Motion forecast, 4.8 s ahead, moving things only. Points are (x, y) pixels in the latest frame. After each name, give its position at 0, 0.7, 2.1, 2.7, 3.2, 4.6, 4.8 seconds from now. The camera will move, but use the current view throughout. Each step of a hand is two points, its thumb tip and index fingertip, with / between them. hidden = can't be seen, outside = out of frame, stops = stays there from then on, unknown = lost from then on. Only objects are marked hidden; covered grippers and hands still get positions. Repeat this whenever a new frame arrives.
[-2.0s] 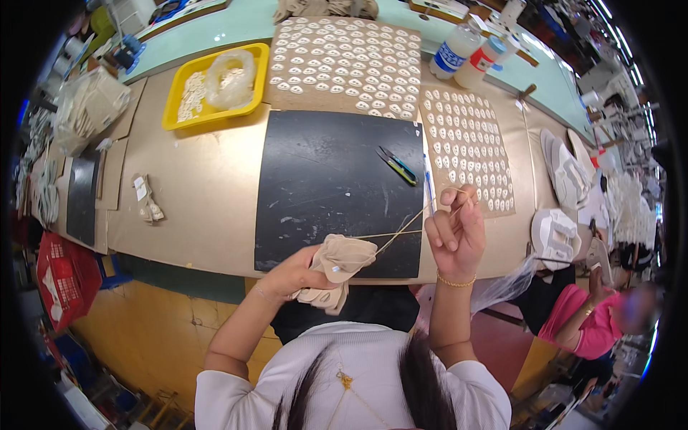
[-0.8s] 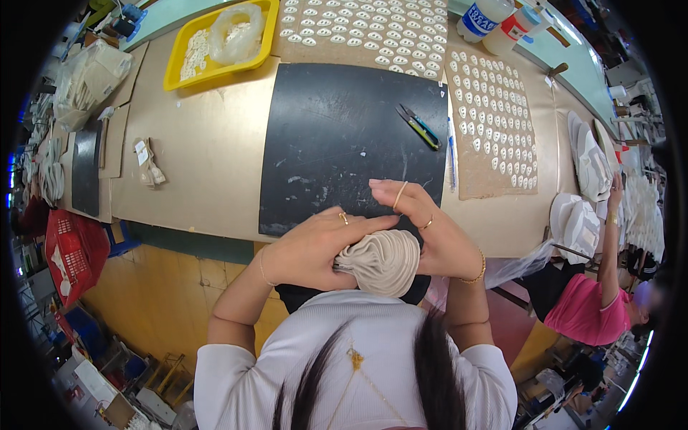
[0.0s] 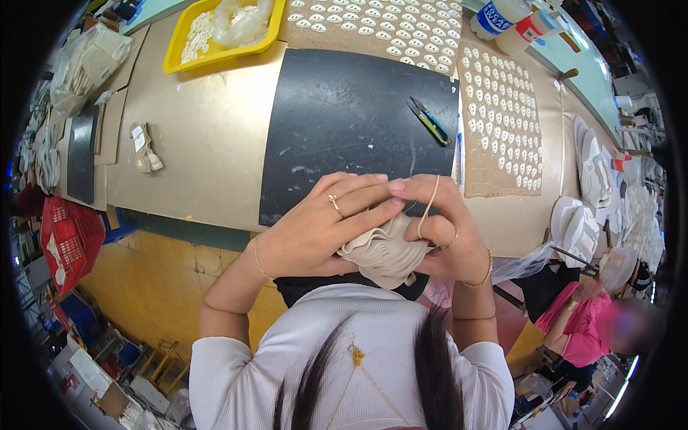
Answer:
large stack of beige fabric cutouts: (385, 250) (379, 235) (241, 92) (243, 93) (222, 89) (233, 98) (232, 98)
rubber band: (428, 205) (414, 200) (377, 169) (374, 178) hidden hidden hidden
left hand: (368, 257)/(404, 202) (359, 237)/(367, 208) (245, 113)/(237, 88) (228, 87)/(234, 92) (189, 117)/(196, 106) (240, 138)/(232, 123) (236, 138)/(227, 119)
right hand: (385, 253)/(404, 230) (380, 241)/(392, 224) (359, 202)/(363, 183) (360, 207)/(363, 189) (260, 159)/(262, 122) (249, 91)/(277, 60) (245, 100)/(273, 72)

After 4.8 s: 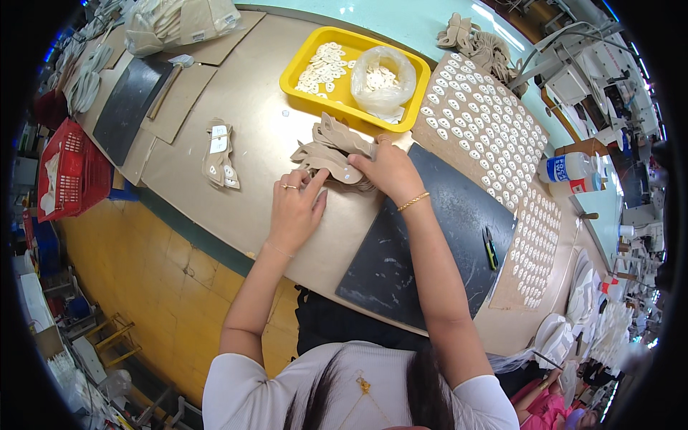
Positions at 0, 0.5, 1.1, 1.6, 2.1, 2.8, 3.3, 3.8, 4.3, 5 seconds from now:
large stack of beige fabric cutouts: (339, 156) (324, 154) (431, 205) (492, 229) (496, 234) stops
rubber band: hidden hidden hidden hidden hidden (436, 276) (352, 158) stops
small beige fabric bundle with white label: (220, 154) (220, 154) (220, 154) (220, 154) (220, 154) (220, 154) (223, 131) (252, 137) (440, 293) (442, 310)
green and blue thread snips: (489, 247) (489, 247) hidden hidden (438, 246) stops
left hand: (324, 194)/(326, 174) (311, 218)/(310, 197) (479, 274)/(495, 256) (452, 280)/(469, 269) (421, 245)/(441, 229) (434, 264)/(429, 265) (250, 128)/(220, 122) (266, 155)/(242, 130) (432, 301)/(432, 272) (442, 324)/(446, 287)
right hand: (349, 163)/(377, 145) (327, 169)/(353, 129) (433, 202)/(442, 162) (497, 228)/(507, 200) (543, 259)/(543, 252) (454, 277)/(453, 264) (428, 279)/(428, 274) (424, 280)/(424, 275) (446, 321)/(462, 314) (435, 343)/(466, 334)

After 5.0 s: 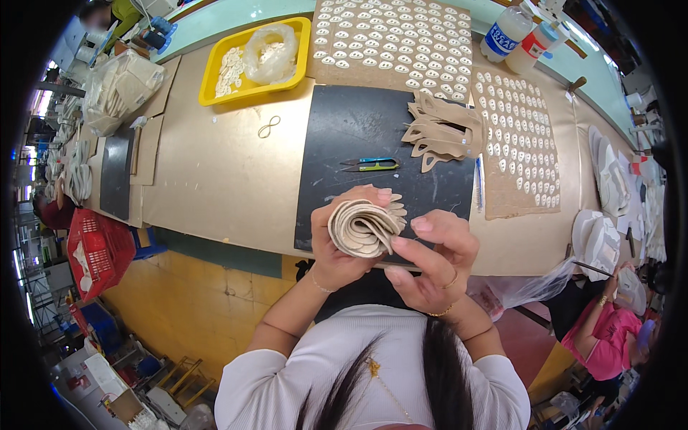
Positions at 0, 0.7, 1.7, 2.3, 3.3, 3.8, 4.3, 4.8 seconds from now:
small beige fabric bundle with white label: (364, 226) (367, 232) (371, 247) (372, 241) (367, 229) (286, 192) (225, 156) (232, 152)
left hand: (396, 246)/(357, 198) (396, 254)/(356, 208) (398, 243)/(366, 222) (389, 260)/(362, 230) (379, 237)/(383, 208) (290, 204)/(286, 171) (220, 140)/(210, 133) (346, 147)/(347, 128)
right hand: (376, 268)/(389, 244) (378, 261)/(379, 254) (378, 271)/(386, 258) (373, 273)/(376, 270) (363, 288)/(368, 243) (368, 254)/(375, 215) (398, 228)/(402, 214) (458, 184)/(460, 178)

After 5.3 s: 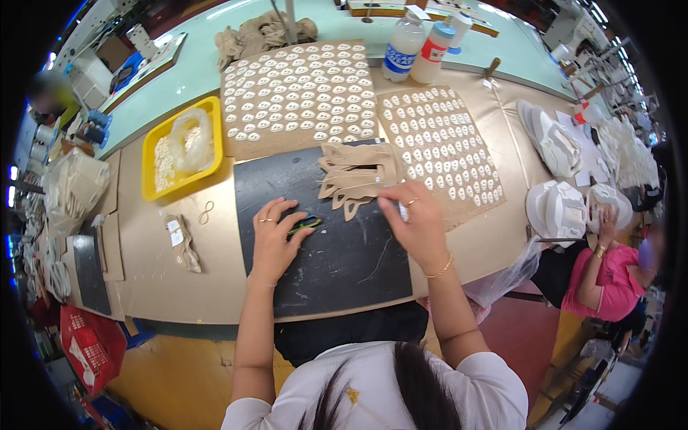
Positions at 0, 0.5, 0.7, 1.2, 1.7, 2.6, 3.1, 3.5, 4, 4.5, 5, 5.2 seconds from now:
green and blue thread snips: (304, 225) (300, 209) (297, 207) (296, 210) (289, 215) (277, 223) (394, 160) (448, 192) (437, 186) (446, 185) (359, 250) (349, 256)
small white eyelet piece: hidden hidden hidden hidden hidden hidden hidden (430, 185) (429, 186) (423, 189) (337, 243) (329, 243)
left hand: (310, 232)/(304, 215) (294, 219)/(294, 202) (290, 215)/(288, 200) (278, 211)/(276, 196) (249, 204)/(246, 193) (256, 145)/(249, 138) (292, 178)/(289, 158) (345, 228)/(357, 210) (429, 261)/(438, 236) (429, 260)/(438, 235) (357, 288)/(355, 278) (321, 258)/(314, 241)
right hand: (380, 205)/(382, 198) (360, 221)/(358, 212) (379, 183)/(377, 174) (352, 168)/(355, 151) (290, 227)/(288, 215) (285, 230)/(282, 218) (376, 168)/(390, 145) (447, 199)/(449, 190) (441, 192)/(438, 182) (438, 192)/(439, 185) (351, 251)/(356, 242) (338, 253)/(344, 244)

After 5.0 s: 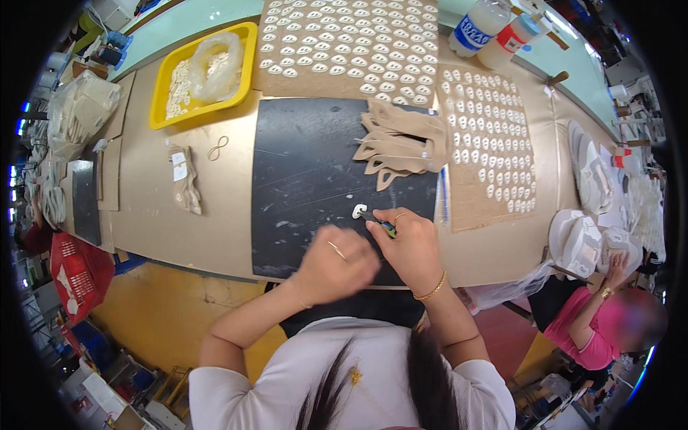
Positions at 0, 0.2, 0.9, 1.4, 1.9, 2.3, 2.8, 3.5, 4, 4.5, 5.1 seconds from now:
green and blue thread snips: (382, 225) (369, 228) (426, 177) (437, 170) (400, 195) (404, 192) (384, 213) (379, 218) (379, 218) (378, 215) (388, 215)
single wavy beige fabric cutout: hidden hidden (408, 157) (402, 159) (399, 180) (399, 194) (373, 226) (365, 227) (366, 226) (367, 225) (369, 219)
left hand: (370, 264)/(370, 253) (337, 223)/(334, 203) (345, 214)/(341, 191) (349, 226)/(342, 198) (347, 224)/(344, 202) (349, 227)/(348, 207) (324, 237)/(335, 218) (327, 246)/(340, 225) (331, 247)/(350, 223) (332, 248)/(351, 222) (346, 241)/(352, 227)
right hand: (373, 224)/(380, 215) (358, 223)/(366, 213) (402, 179)/(410, 166) (414, 169)/(420, 160) (380, 203)/(387, 199) (382, 202)/(387, 200) (364, 214)/(375, 215) (360, 215)/(369, 217) (360, 215)/(369, 217) (363, 215)/(372, 216) (371, 219)/(380, 210)

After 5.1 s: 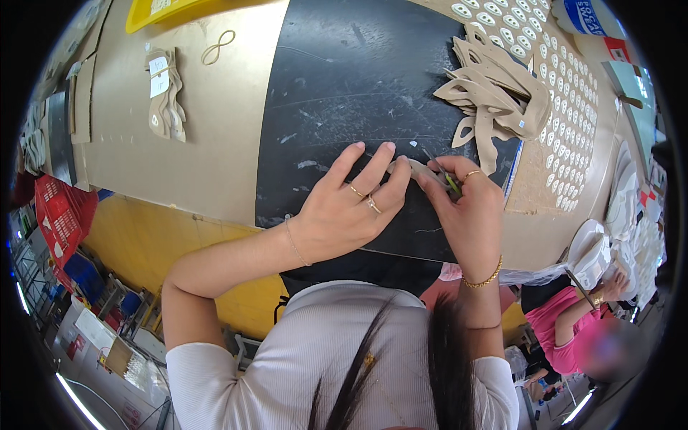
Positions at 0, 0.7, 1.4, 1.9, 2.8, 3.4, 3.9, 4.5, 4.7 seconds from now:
green and blue thread snips: (445, 175) (444, 177) (439, 169) (434, 158) (435, 151) (434, 151) (489, 183) (554, 105) (494, 10)
single wavy beige fabric cutout: (424, 176) (422, 181) (423, 182) (425, 181) (428, 178) (428, 177) (453, 174) (467, 181) (460, 181)
left hand: (384, 195)/(397, 179) (386, 208)/(397, 184) (379, 200)/(404, 177) (378, 199)/(405, 175) (381, 199)/(404, 176) (379, 202)/(399, 177) (375, 212)/(395, 201) (391, 206)/(404, 191) (375, 202)/(392, 188)
right hand: (423, 174)/(435, 166) (424, 177)/(437, 179) (420, 171)/(437, 168) (419, 163)/(436, 150) (416, 157)/(435, 144) (417, 155)/(435, 143) (468, 169)/(466, 163) (536, 100)/(552, 76) (499, 20)/(500, 6)

